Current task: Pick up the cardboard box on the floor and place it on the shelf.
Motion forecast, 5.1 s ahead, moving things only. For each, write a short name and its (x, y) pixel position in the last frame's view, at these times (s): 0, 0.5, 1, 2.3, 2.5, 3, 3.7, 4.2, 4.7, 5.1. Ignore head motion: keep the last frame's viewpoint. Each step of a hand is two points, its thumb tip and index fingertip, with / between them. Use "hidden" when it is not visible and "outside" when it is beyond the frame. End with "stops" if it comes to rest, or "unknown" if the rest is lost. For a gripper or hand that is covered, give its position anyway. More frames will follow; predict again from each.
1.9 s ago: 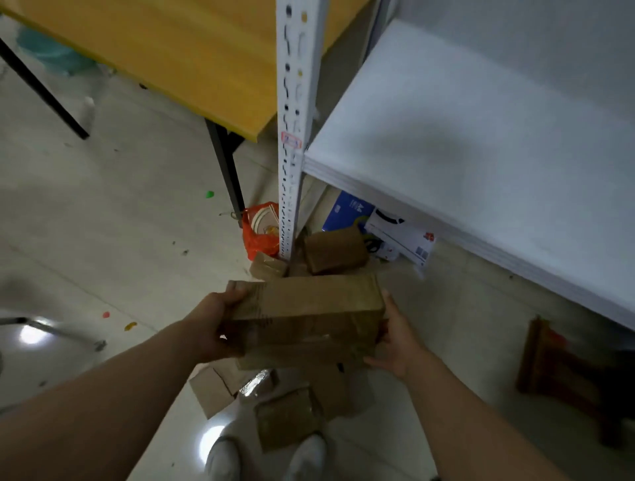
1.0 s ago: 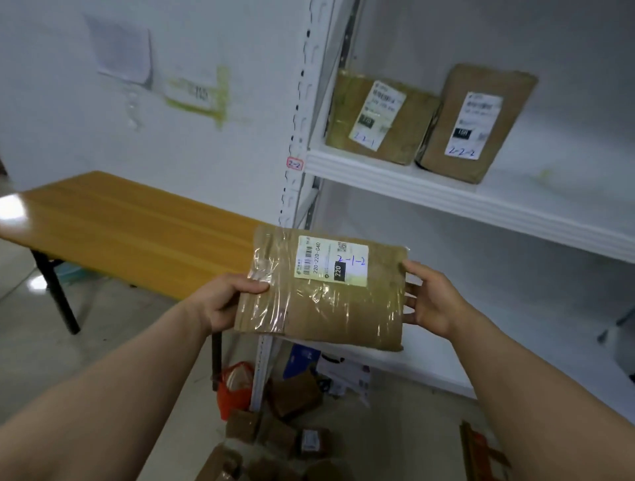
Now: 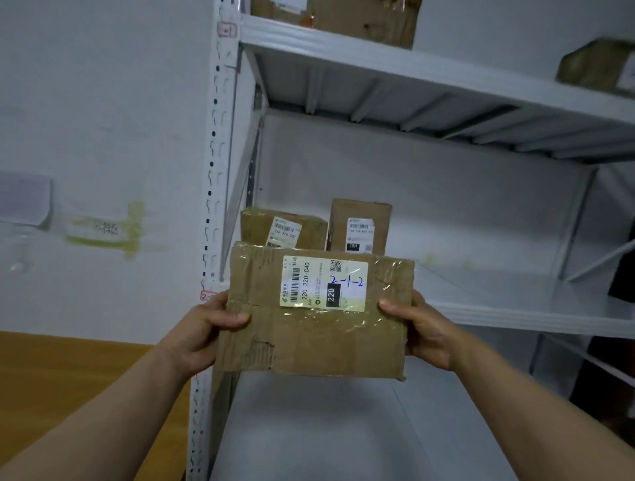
wide taped cardboard box labeled 2-1-2: (317, 312) (396, 97) outside (513, 34) (507, 37) (500, 38) (505, 42) hidden hidden hidden
left hand: (254, 325)/(263, 295) (321, 113)/(306, 91) (458, 36)/outside (448, 59)/(439, 55) (454, 57)/(436, 65) (454, 61)/(432, 60) (454, 89)/(459, 59) (341, 224)/(335, 202) (222, 449)/(216, 434) outside
right hand: (374, 308)/(380, 290) (481, 130)/(474, 124) (611, 16)/(618, 28) (541, 57)/(546, 54) (543, 60)/(535, 58) (539, 63)/(525, 64) (488, 96)/(500, 77) (392, 222)/(400, 207) (281, 440)/(290, 413) outside

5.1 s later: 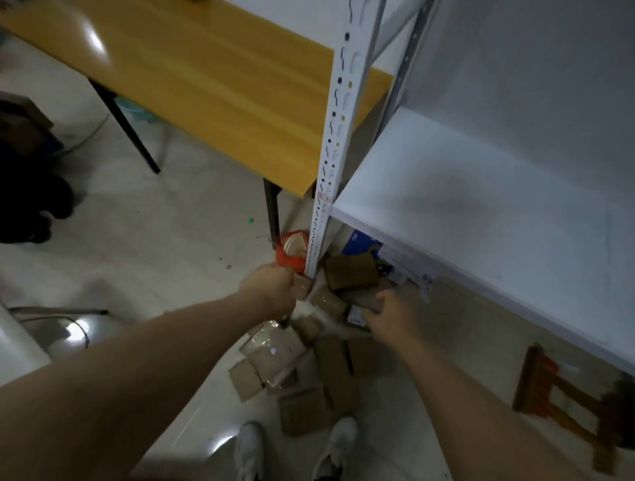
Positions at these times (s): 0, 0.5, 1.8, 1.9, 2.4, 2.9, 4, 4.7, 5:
flat cardboard box labeled 2-2-4: (277, 354) (277, 354) (281, 311) (281, 295) (285, 175) (325, 40) hidden hidden hidden
left hand: (294, 294)/(292, 281) (258, 350)/(253, 350) (248, 310)/(251, 313) (246, 292)/(241, 289) (207, 207)/(225, 197) (196, 116)/(200, 55) unknown
right hand: (362, 312)/(374, 302) (315, 337)/(319, 338) (306, 287)/(303, 293) (308, 271)/(303, 278) (353, 164)/(394, 102) (420, 84)/(419, 98) unknown

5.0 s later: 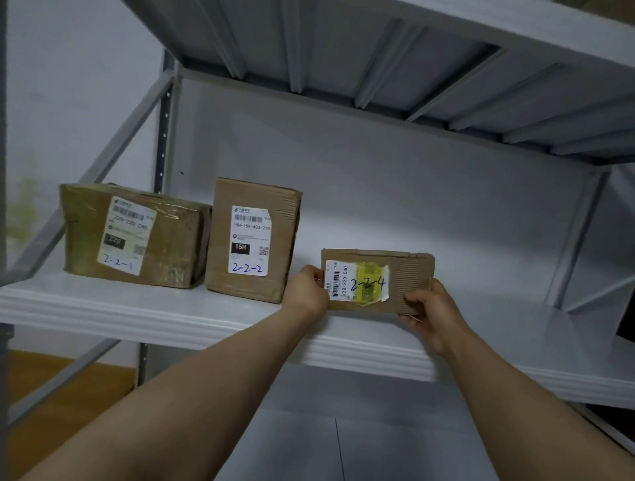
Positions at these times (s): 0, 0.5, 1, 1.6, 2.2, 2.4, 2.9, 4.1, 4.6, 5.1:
flat cardboard box labeled 2-2-4: (377, 282) (365, 284) (382, 288) (414, 291) (423, 297) (423, 296) (401, 303) stops
left hand: (319, 291)/(323, 278) (311, 293)/(304, 272) (336, 306)/(335, 288) (368, 309)/(372, 291) (364, 310)/(363, 290) (353, 310)/(358, 296) (214, 369)/(223, 367) outside outside outside
right hand: (408, 298)/(406, 279) (386, 299)/(392, 282) (412, 303)/(420, 296) (431, 292)/(456, 297) (454, 316)/(482, 314) (438, 314)/(466, 314) (274, 346)/(285, 328) outside outside outside

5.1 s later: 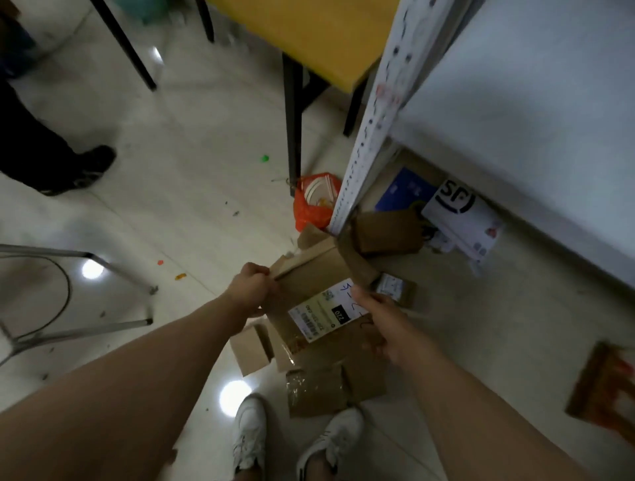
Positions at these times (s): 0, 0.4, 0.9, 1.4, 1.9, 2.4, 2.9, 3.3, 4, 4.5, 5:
square cardboard box labeled 2-2-5: (319, 303) (479, 147) hidden hidden hidden hidden hidden hidden hidden hidden hidden

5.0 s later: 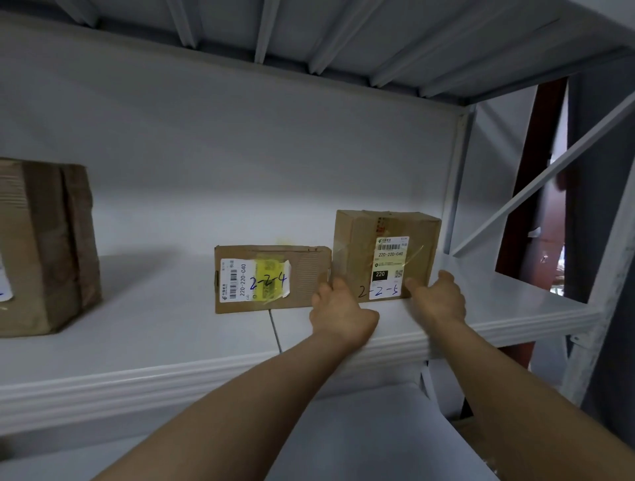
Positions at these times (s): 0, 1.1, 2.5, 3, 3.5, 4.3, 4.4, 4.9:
left hand: (370, 314)/(343, 280) outside outside outside outside unknown
right hand: (408, 278)/(440, 274) outside outside outside outside unknown

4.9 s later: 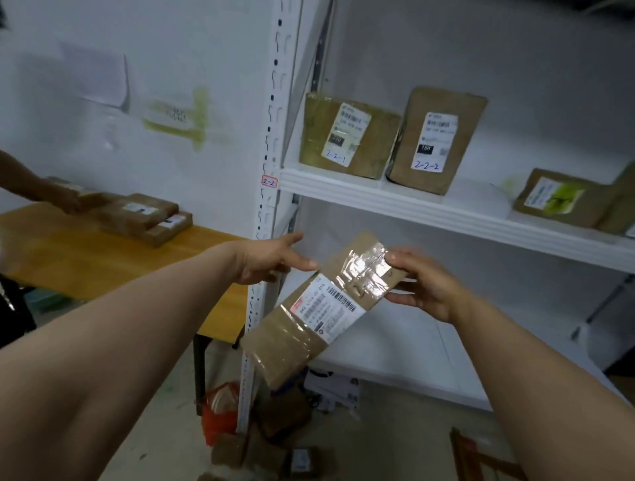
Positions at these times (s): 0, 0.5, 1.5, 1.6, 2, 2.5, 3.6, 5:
long narrow cardboard box labeled 2-2-6: (323, 308) (456, 207) outside outside outside outside outside outside
left hand: (320, 270)/(310, 237) (388, 227)/(381, 220) outside outside outside outside outside outside
right hand: (383, 260)/(381, 255) (546, 211)/(537, 213) outside outside outside outside outside outside

